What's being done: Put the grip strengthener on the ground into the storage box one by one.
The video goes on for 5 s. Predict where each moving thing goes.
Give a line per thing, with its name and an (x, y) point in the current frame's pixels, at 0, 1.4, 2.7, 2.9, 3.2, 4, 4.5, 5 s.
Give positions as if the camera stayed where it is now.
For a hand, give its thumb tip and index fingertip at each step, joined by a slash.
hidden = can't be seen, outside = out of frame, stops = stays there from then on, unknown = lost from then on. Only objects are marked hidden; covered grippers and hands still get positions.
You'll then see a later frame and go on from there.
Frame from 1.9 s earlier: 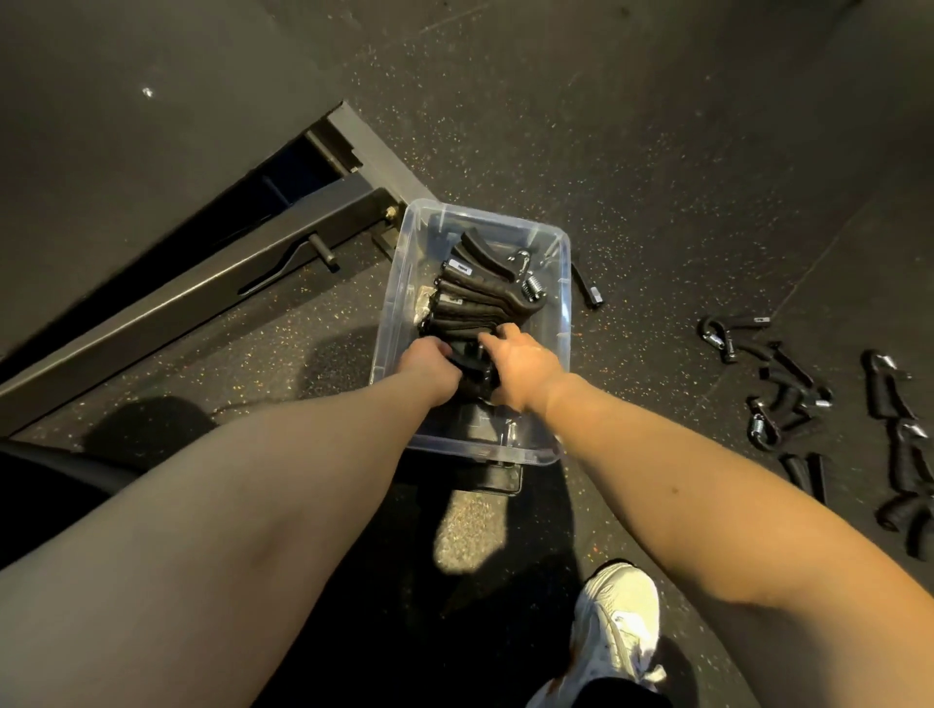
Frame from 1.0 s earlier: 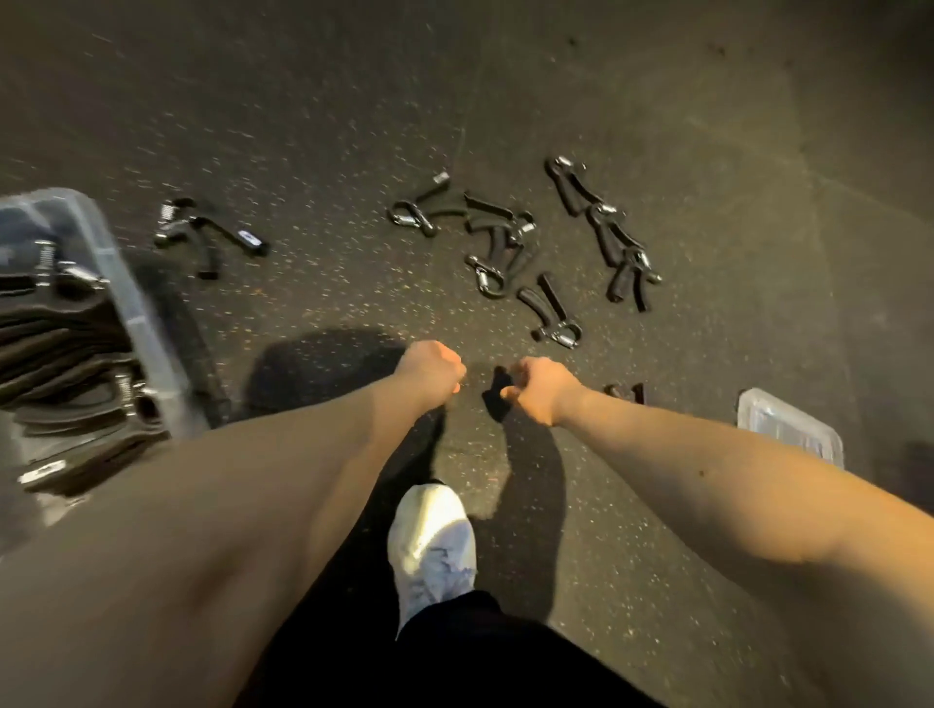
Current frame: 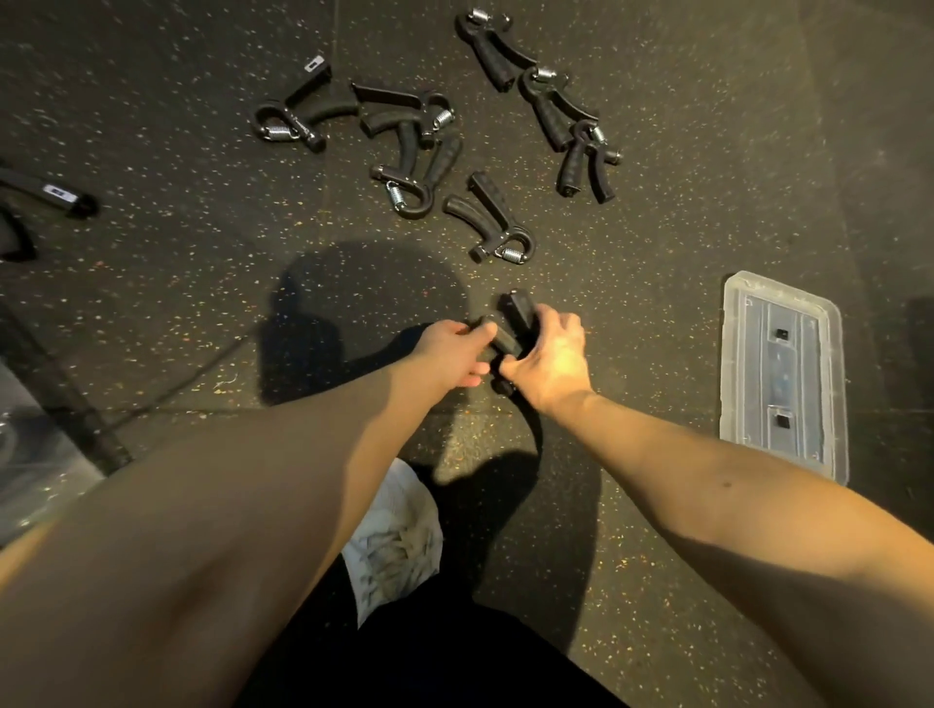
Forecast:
black grip strengthener: (509, 336) outside outside outside outside outside outside outside
left hand: (492, 329)/(473, 331) outside outside outside outside outside outside outside
right hand: (504, 359)/(537, 310) outside outside outside outside outside outside outside

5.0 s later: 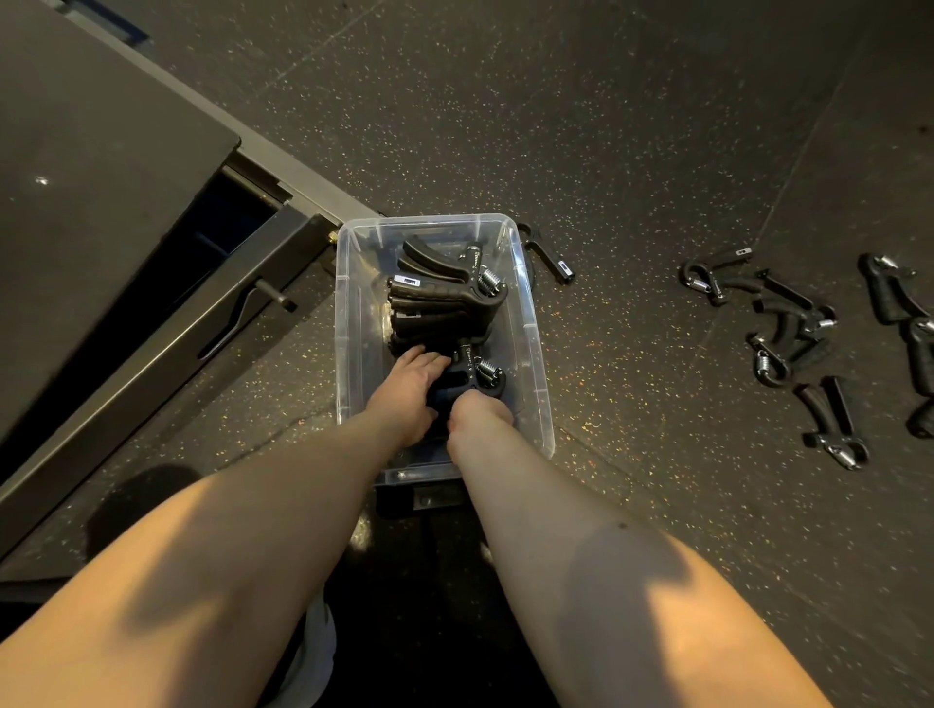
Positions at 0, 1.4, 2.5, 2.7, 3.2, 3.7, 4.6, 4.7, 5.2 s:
black grip strengthener: (464, 378) (444, 393) (444, 393) (444, 393) (444, 393) (444, 393) (444, 393) hidden hidden
black grip strengthener: (835, 426) (835, 426) (796, 423) (775, 418) (667, 370) (439, 333) (445, 333) (443, 343) (442, 369)
left hand: (430, 408)/(444, 349) (751, 434)/(752, 426) (764, 427)/(749, 422) (746, 423)/(731, 410) (640, 335)/(628, 346) (421, 282)/(420, 300) (436, 375)/(439, 346) (433, 385)/(433, 354) (427, 400)/(436, 380)
right hand: (462, 399)/(464, 402) (827, 460)/(819, 457) (774, 441)/(787, 452) (749, 440)/(755, 447) (739, 377)/(756, 371) (501, 374)/(508, 376) (466, 333)/(500, 278) (456, 344)/(483, 297) (459, 382)/(470, 358)

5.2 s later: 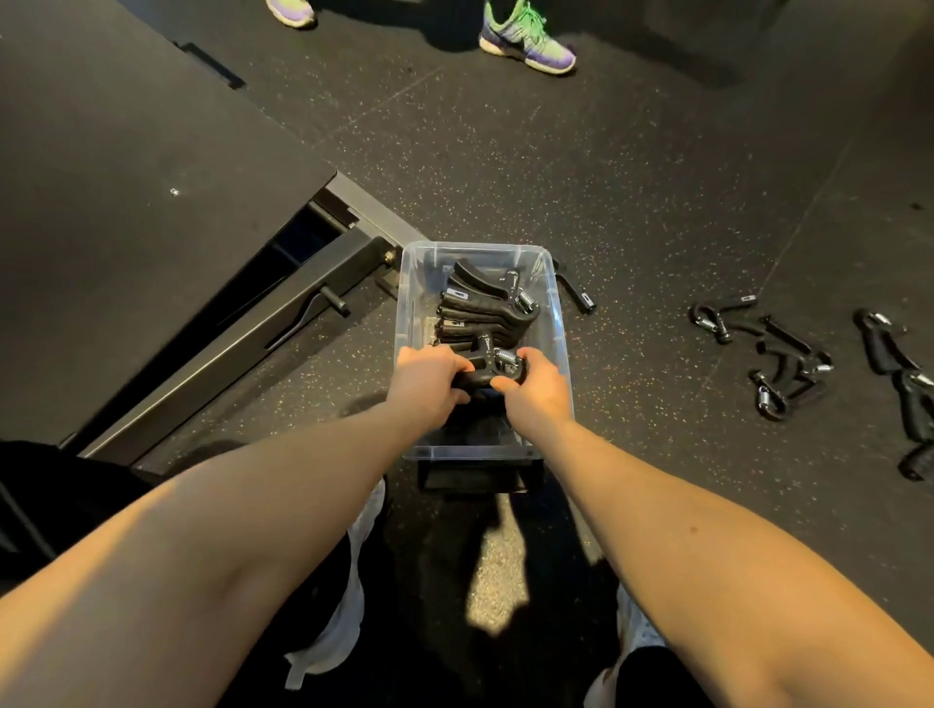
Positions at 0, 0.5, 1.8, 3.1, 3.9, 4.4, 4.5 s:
black grip strengthener: (485, 366) (488, 366) (500, 364) hidden hidden (479, 403) (479, 403)
black grip strengthener: (574, 288) (574, 288) (574, 288) (567, 277) (656, 275) (539, 334) (522, 346)
left hand: (469, 393)/(476, 377) (476, 389)/(472, 365) (488, 364)/(481, 352) (570, 304)/(542, 297) (618, 294)/(624, 273) (491, 330)/(516, 321) (473, 344)/(501, 336)
right hand: (497, 379)/(507, 361) (506, 383)/(511, 368) (495, 376)/(513, 362) (583, 301)/(590, 292) (658, 314)/(667, 320) (573, 367)/(592, 301) (565, 377)/(568, 320)

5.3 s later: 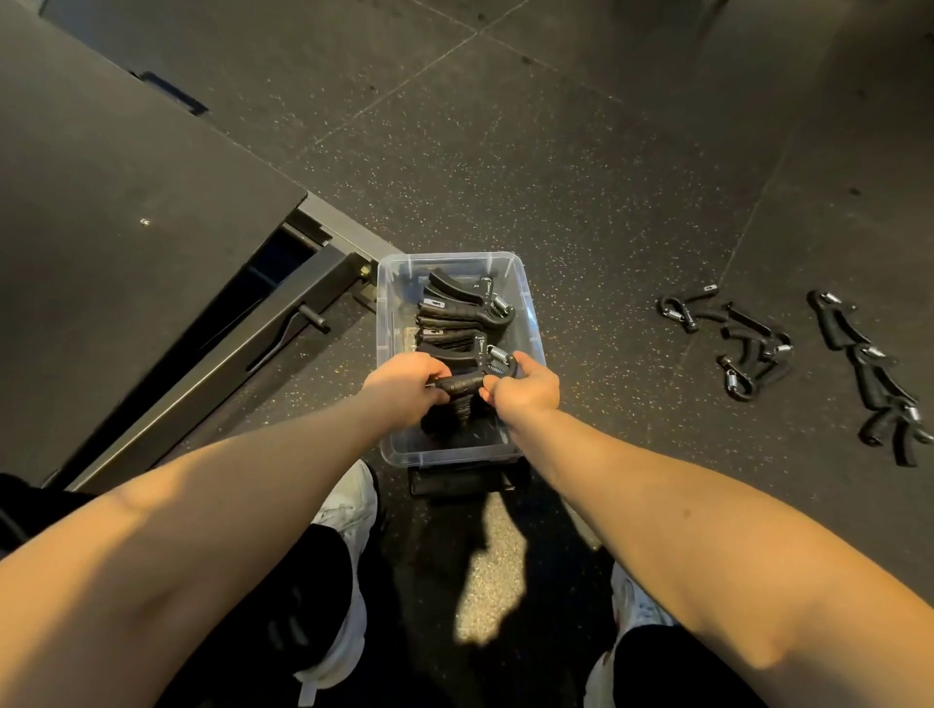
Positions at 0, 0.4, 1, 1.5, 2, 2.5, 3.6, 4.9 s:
black grip strengthener: (474, 366) (473, 365) (471, 372) (469, 373) (468, 371) (478, 390) stops
black grip strengthener: (746, 372) (746, 372) (746, 372) (746, 372) (746, 372) (746, 372) (746, 372) (597, 326)
left hand: (443, 398)/(445, 401) (451, 382)/(463, 378) (454, 392)/(455, 372) (458, 402)/(458, 384) (457, 397)/(458, 375) (481, 358)/(471, 350) (743, 400)/(728, 391) (560, 326)/(577, 315)
right hand: (485, 384)/(512, 359) (490, 388)/(513, 361) (499, 392)/(503, 382) (502, 397)/(503, 365) (493, 400)/(509, 353) (491, 396)/(513, 345) (772, 401)/(773, 390) (608, 358)/(639, 352)

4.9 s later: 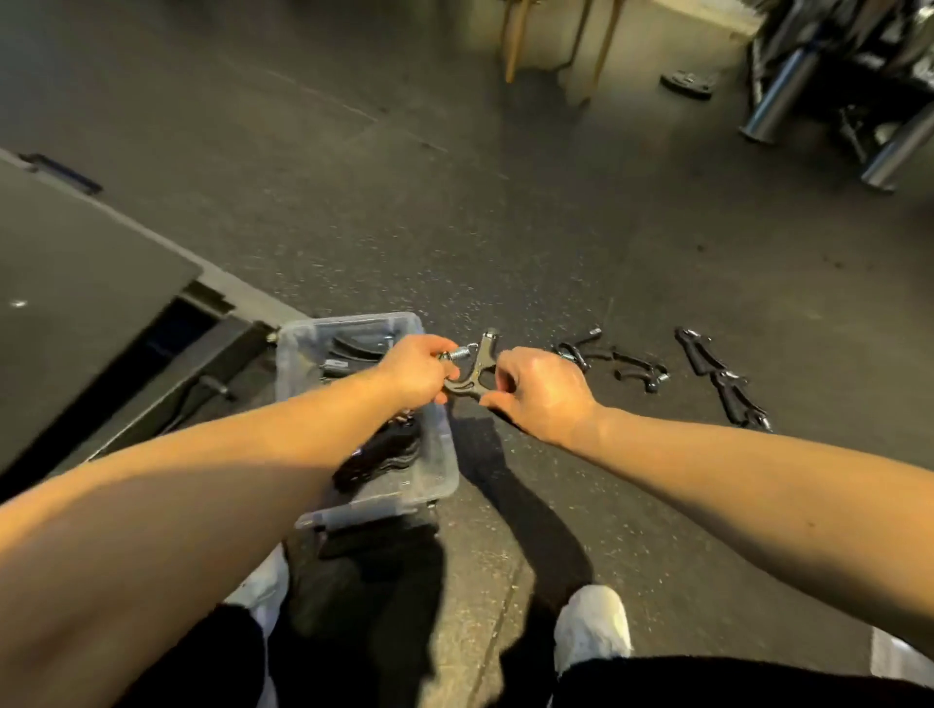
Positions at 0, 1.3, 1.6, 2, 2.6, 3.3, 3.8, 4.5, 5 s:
black grip strengthener: (477, 372) (371, 390) (365, 405) (376, 428) (378, 423) (376, 420) (380, 442) stops
left hand: (445, 376)/(460, 364) (359, 419)/(357, 409) (356, 444)/(357, 423) (368, 464)/(377, 447) (376, 448)/(371, 425) (372, 442)/(370, 424) (397, 387)/(398, 376) (566, 375)/(564, 369) (576, 360)/(565, 341)
right hand: (484, 400)/(507, 392) (403, 377)/(402, 373) (391, 407)/(403, 385) (388, 442)/(411, 409) (395, 432)/(411, 423) (406, 450)/(400, 430) (446, 418)/(453, 388) (597, 395)/(602, 387) (581, 360)/(590, 359)

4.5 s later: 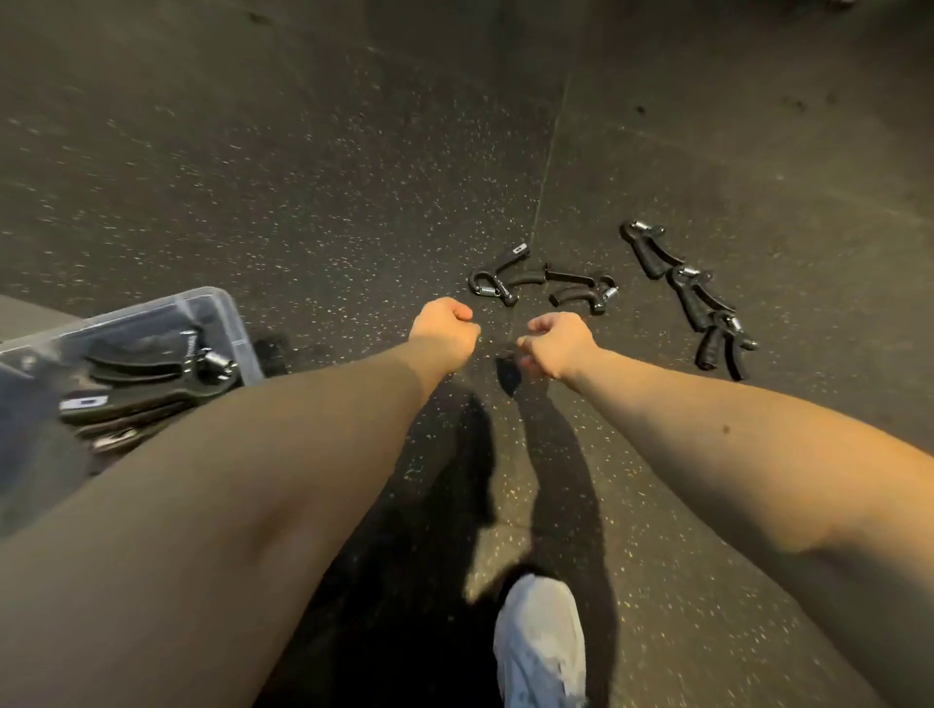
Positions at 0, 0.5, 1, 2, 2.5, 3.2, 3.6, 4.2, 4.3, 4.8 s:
black grip strengthener: (502, 279) (500, 276) (496, 312) (278, 369) (160, 458) (155, 461) (171, 483) (183, 472) (176, 477) (176, 462)
left hand: (473, 329)/(470, 319) (495, 294)/(479, 270) (478, 316)/(461, 291) (230, 420)/(240, 337) (66, 503)/(65, 449) (111, 514)/(82, 508) (135, 551)/(88, 500) (118, 550)/(135, 535) (115, 543)/(131, 529) (141, 518)/(149, 490)
right hand: (521, 346)/(527, 332) (502, 293)/(515, 287) (493, 336)/(495, 337) (311, 407)/(318, 418) (178, 463)/(217, 489) (151, 440)/(185, 480) (200, 472)/(203, 476) (200, 499)/(221, 452) (201, 506)/(216, 436) (221, 478)/(228, 468)

